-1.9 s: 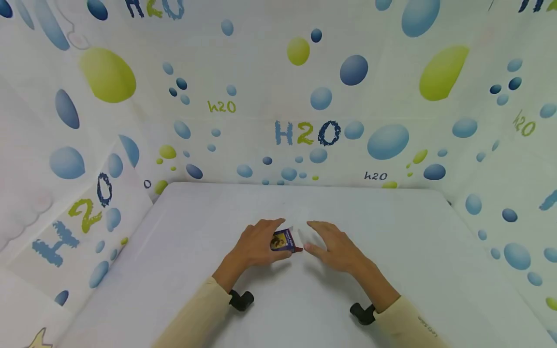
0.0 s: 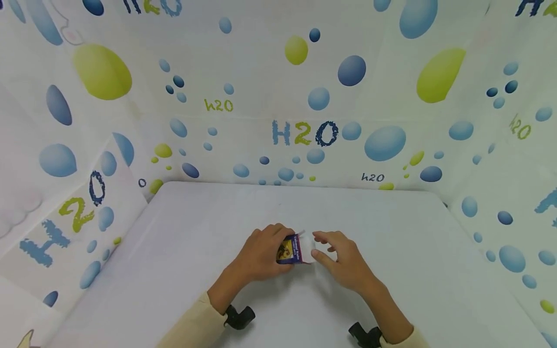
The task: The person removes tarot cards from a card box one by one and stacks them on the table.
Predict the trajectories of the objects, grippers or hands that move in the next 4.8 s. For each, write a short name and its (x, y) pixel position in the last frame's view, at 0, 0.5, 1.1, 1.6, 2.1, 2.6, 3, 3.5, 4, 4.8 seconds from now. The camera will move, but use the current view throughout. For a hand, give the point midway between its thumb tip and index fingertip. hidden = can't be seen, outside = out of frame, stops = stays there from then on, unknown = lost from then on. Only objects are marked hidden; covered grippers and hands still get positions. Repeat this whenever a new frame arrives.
blue and yellow tarot card box: (288, 249) (288, 258) (289, 259) (290, 257) (289, 255) (288, 253) (283, 249) (279, 245) (273, 241) (269, 237)
black, blue and red tarot card: hidden hidden hidden hidden hidden (303, 250) (302, 247) (300, 246) (299, 243) (297, 237)
left hand: (287, 249) (288, 257) (289, 258) (290, 257) (289, 254) (288, 253) (284, 249) (280, 246) (273, 241) (270, 236)
right hand: (305, 242) (300, 249) (295, 254) (295, 254) (295, 252) (297, 247) (298, 242) (302, 240) stops

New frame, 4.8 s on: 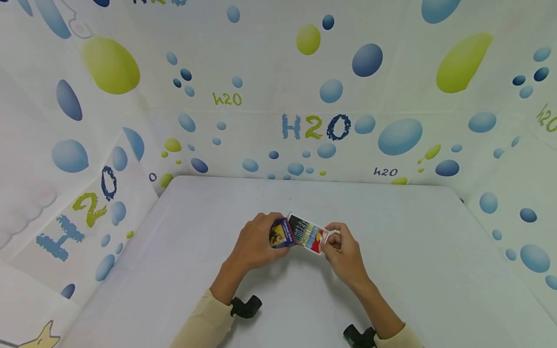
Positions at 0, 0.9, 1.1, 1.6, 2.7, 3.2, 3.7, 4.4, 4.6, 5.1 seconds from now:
blue and yellow tarot card box: (279, 234) (289, 245) (291, 247) (290, 248) (274, 233) (275, 234) (278, 237) (286, 243) (290, 245) (299, 253)
black, blue and red tarot card: (307, 234) (316, 251) (318, 255) (319, 259) (319, 262) (326, 272) stops
left hand: (280, 233) (290, 245) (292, 248) (290, 249) (274, 234) (275, 235) (277, 237) (286, 243) (290, 247) (300, 254)
right hand: (317, 236) (313, 242) (312, 243) (315, 248) (321, 256) (330, 267) (331, 270) (320, 252) (314, 249) (308, 250)

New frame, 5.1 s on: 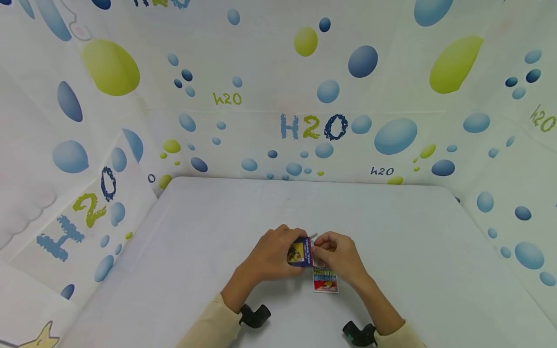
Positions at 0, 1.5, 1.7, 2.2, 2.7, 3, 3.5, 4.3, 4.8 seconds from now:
blue and yellow tarot card box: (298, 251) (296, 251) (294, 249) (289, 245) (286, 242) (284, 242) (283, 240) (292, 249) (293, 252)
left hand: (299, 252) (297, 252) (295, 250) (290, 246) (287, 244) (286, 243) (284, 240) (293, 249) (293, 252)
right hand: (307, 248) (307, 244) (309, 243) (313, 241) (318, 241) (319, 242) (318, 243) (315, 247) (314, 250)

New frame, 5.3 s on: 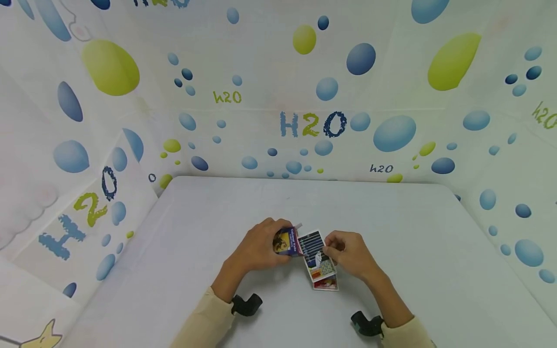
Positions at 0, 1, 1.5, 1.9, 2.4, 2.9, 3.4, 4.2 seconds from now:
blue and yellow tarot card box: (284, 242) (279, 236) (280, 237) (280, 237) (280, 237) (281, 237) (284, 239) (297, 248)
dark striped tarot card with white figure: (317, 256) (327, 261) (323, 267) stops
left hand: (285, 242) (280, 237) (281, 238) (281, 238) (281, 237) (282, 238) (285, 241) (298, 249)
right hand: (317, 249) (329, 255) (325, 260) (328, 264) (330, 265) (330, 264) (333, 262) (316, 246)

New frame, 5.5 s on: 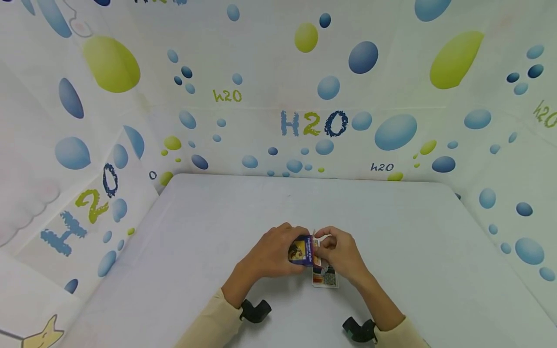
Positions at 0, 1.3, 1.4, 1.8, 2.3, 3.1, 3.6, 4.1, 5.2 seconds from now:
blue and yellow tarot card box: (299, 250) (290, 242) (289, 241) (287, 238) (284, 235) (296, 245) (297, 248) (291, 242) (284, 235)
pale tarot card with red-robed figure: hidden (318, 247) (317, 247) (317, 244) (316, 241) (326, 259) (327, 263) (327, 255) (322, 260)
left hand: (301, 251) (293, 242) (292, 242) (289, 239) (287, 236) (297, 247) (298, 249) (292, 242) (286, 236)
right hand: (307, 244) (320, 237) (320, 237) (323, 235) (324, 236) (316, 242) (316, 246) (324, 243) (320, 245)

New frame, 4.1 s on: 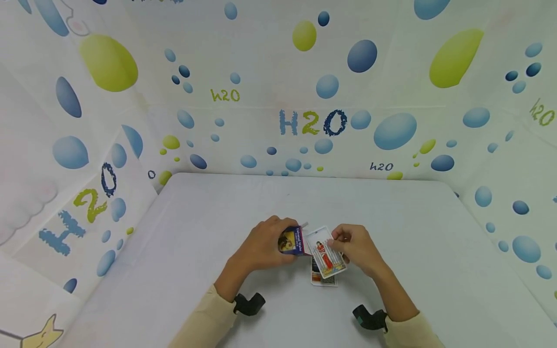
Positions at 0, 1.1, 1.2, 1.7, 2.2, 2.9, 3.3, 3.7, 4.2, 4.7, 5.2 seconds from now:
blue and yellow tarot card box: (290, 241) (283, 234) (283, 234) (283, 235) (284, 236) (292, 241) (299, 247) (302, 250) (300, 248) (295, 244) (292, 240)
pale tarot card with red-robed figure: (326, 253) (321, 259) (322, 261) (324, 265) (325, 266) stops
left hand: (291, 241) (285, 235) (285, 235) (285, 235) (286, 237) (293, 241) (300, 247) (302, 250) (301, 249) (297, 245) (293, 241)
right hand: (323, 242) (319, 244) (319, 246) (322, 253) (322, 251) (318, 235) (309, 242) (309, 244) (308, 240) (312, 239) (320, 235)

